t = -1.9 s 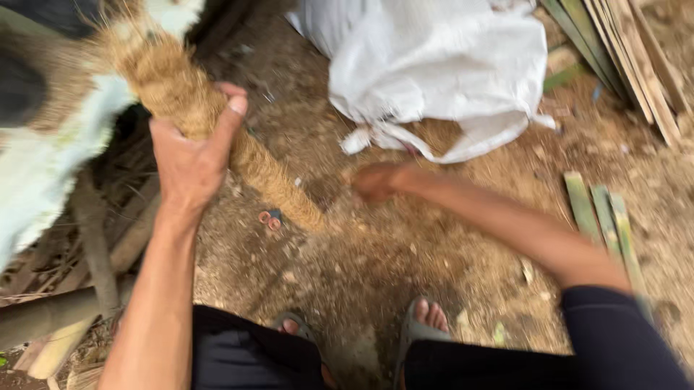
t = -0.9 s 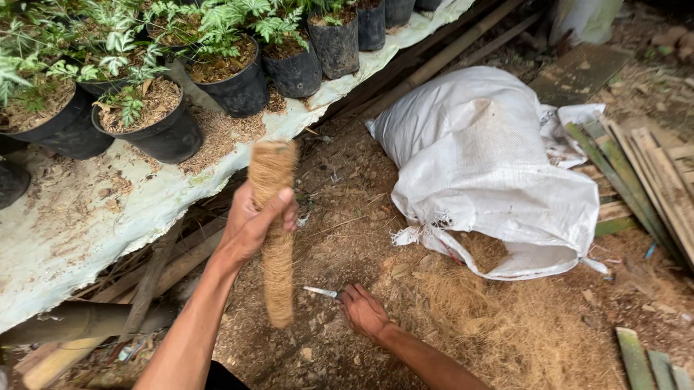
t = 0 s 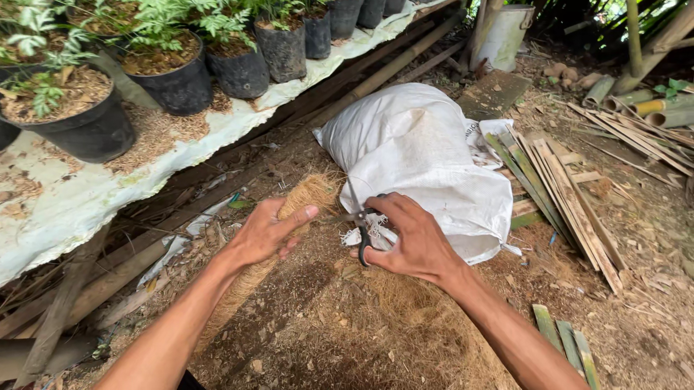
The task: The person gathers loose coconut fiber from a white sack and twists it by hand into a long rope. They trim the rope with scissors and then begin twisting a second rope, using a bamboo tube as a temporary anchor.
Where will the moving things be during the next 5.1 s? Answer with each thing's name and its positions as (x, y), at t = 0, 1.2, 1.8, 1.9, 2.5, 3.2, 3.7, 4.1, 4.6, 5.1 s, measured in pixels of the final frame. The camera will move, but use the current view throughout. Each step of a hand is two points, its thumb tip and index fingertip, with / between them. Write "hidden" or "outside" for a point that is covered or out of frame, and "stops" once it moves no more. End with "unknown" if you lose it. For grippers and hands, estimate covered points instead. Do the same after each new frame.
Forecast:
coconut fiber rope pole: (260, 263) (264, 258) (270, 269) (274, 264) (263, 258) (247, 261) (260, 276) (264, 280) (261, 276) (241, 285)
scissors with black and orange handles: (360, 217) (368, 239) (363, 225) (361, 224) (372, 236) (383, 238) (400, 223) (375, 225) (378, 221) (372, 230)
left hand: (314, 212)/(297, 231) (328, 250)/(301, 261) (333, 234)/(314, 248) (336, 238)/(316, 249) (328, 250)/(307, 254) (330, 268)/(302, 266) (311, 227)/(306, 240) (314, 236)/(302, 242) (325, 239)/(296, 257) (330, 249)/(298, 263)
right hand: (363, 252)/(368, 203) (370, 280)/(370, 262) (362, 259)/(374, 221) (363, 259)/(372, 223) (375, 282)/(364, 259) (385, 287)/(381, 253) (371, 258)/(385, 210) (357, 261)/(368, 214) (376, 245)/(378, 218) (360, 265)/(367, 236)

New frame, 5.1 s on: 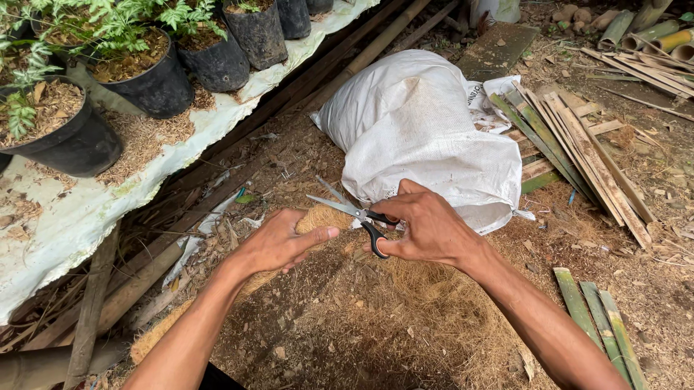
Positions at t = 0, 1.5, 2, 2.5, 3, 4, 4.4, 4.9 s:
coconut fiber rope pole: (249, 280) (264, 275) (354, 218) (281, 266) (287, 263) (280, 253) (269, 268) (261, 277)
scissors with black and orange handles: (360, 216) (400, 255) (495, 265) (405, 199) (386, 196) (412, 219) (415, 190) (376, 212)
left hand: (334, 235)/(305, 252) (373, 292)/(363, 239) (259, 178)/(253, 189) (332, 211)/(327, 221) (345, 220)/(334, 200) (340, 254)/(334, 214) (338, 247)/(336, 226) (340, 233)/(326, 218)
right hand: (366, 248)/(371, 218) (391, 278)/(393, 257) (467, 294)/(472, 276) (401, 232)/(418, 186) (389, 217)/(394, 190) (427, 266)/(412, 239) (401, 240)/(417, 208) (397, 225)/(401, 202)

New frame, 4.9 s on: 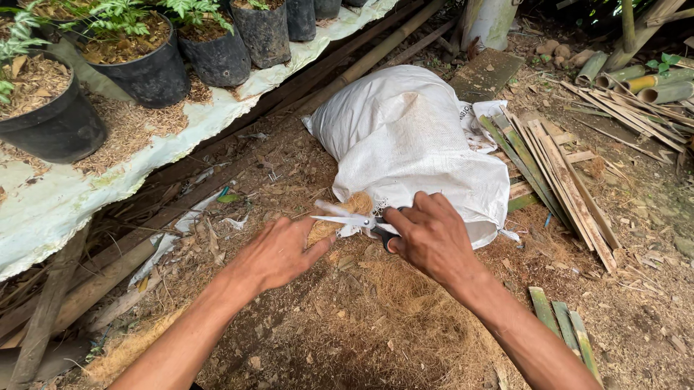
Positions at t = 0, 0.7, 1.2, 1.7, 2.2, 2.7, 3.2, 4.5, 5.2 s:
coconut fiber rope pole: (244, 282) (267, 279) (284, 274) (288, 277) (286, 274) (288, 271) (297, 233) (296, 251) (295, 248)
scissors with black and orange handles: (367, 222) (372, 205) (372, 208) (373, 215) (367, 222) (371, 213) (337, 226) (343, 270) (335, 262)
left hand: (330, 241)/(315, 224) (326, 237)/(316, 254) (319, 235)/(323, 258) (319, 238)/(323, 267) (317, 232)/(322, 260) (315, 219)/(323, 233) (268, 160)/(310, 174) (258, 154)/(292, 173) (258, 159)/(270, 158)
right hand: (386, 237)/(392, 214) (386, 208)/(394, 191) (353, 238)/(373, 196) (360, 219)/(386, 191) (356, 221)/(382, 195) (356, 224)/(372, 204) (343, 230)/(352, 205) (350, 268)/(352, 246) (342, 262)/(351, 243)

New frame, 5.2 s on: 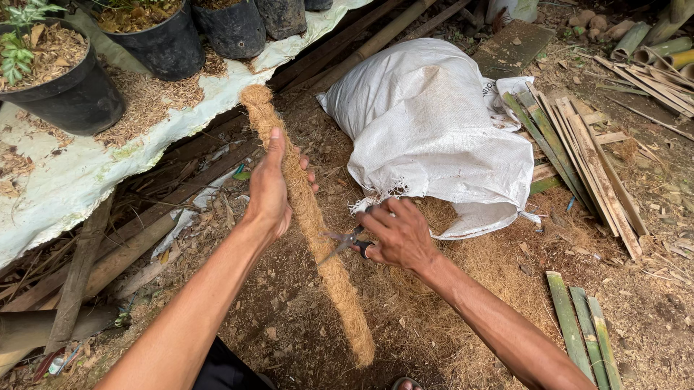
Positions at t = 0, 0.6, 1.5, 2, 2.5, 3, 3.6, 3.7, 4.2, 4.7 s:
coconut fiber rope pole: (310, 225) (321, 226) (290, 209) (295, 219) (310, 209) (322, 226) (319, 229) (319, 233) (202, 198) (0, 354)
scissors with black and orange handles: (349, 241) (352, 226) (370, 253) (357, 255) (343, 229) (358, 179) (381, 157) (380, 152) (373, 172) (358, 205)
left hand: (274, 134)/(285, 134) (296, 138)/(305, 145) (233, 117)/(282, 137) (235, 118)/(283, 140) (260, 126)/(300, 145) (294, 138)/(336, 140) (307, 142)/(340, 160) (318, 150)/(346, 176) (184, 119)/(204, 119) outside
right hand: (356, 241)/(365, 222) (360, 221)/(360, 210) (363, 271)/(360, 232) (354, 253)/(360, 239) (358, 227)/(365, 215) (353, 199)/(370, 176) (365, 178)/(384, 154) (366, 172)/(386, 148) (378, 191)/(392, 180) (382, 219)/(378, 205)

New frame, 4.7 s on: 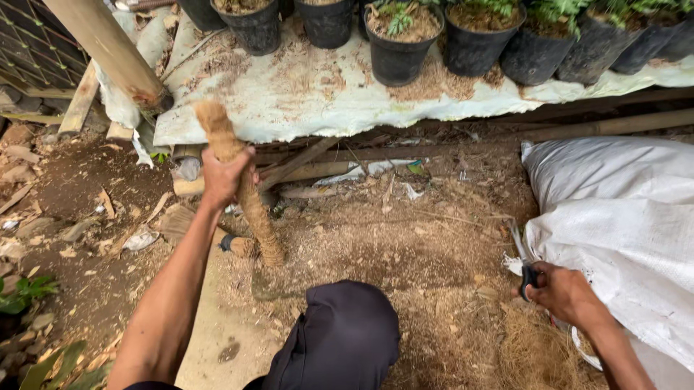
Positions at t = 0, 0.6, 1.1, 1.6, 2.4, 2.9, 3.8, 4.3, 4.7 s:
scissors with black and orange handles: (525, 263) (438, 321) (421, 352) stops
wide green bamboo slat: outside outside outside outside outside outside (691, 297) outside outside
clump of loose coconut fiber: hidden hidden outside outside outside outside (534, 388) outside outside
left hand: (255, 148)/(252, 155) (252, 169)/(206, 165) (351, 232)/(362, 233) (360, 254)/(372, 252) (414, 314)/(424, 326) (589, 359)/(614, 295) (518, 292)/(528, 291) (533, 281)/(536, 281) (535, 287)/(529, 287)
right hand: (527, 293)/(530, 278) (443, 339)/(452, 338) (424, 366)/(432, 382) outside outside (679, 316)/outside outside outside outside

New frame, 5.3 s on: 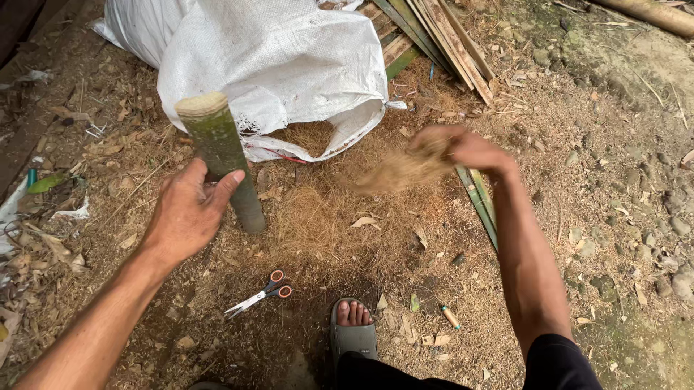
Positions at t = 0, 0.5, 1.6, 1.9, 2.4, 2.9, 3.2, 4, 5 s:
wide green bamboo slat: (227, 166) (222, 170) (240, 179) (249, 178) (268, 180) (256, 180) (257, 183) (240, 194) (237, 205)
clump of loose coconut fiber: (407, 165) (362, 182) (389, 156) (389, 91) (286, 95) (258, 101) (264, 121) (258, 143) (229, 163)
left hand: (238, 180)/(239, 179) (233, 180)/(234, 177) (247, 188)/(253, 184) (256, 179)/(260, 174) (277, 181)/(276, 175) (266, 180)/(262, 159) (270, 178)/(252, 163) (157, 132)/(149, 89) (274, 164)/(260, 152)
right hand: (439, 158)/(420, 150) (374, 178)/(369, 155) (412, 147)/(420, 152) (391, 103)/(371, 76) (289, 85)/(268, 71) (259, 71)/(238, 80) (264, 127)/(246, 100) (267, 145)/(263, 117) (312, 211)/(316, 181)

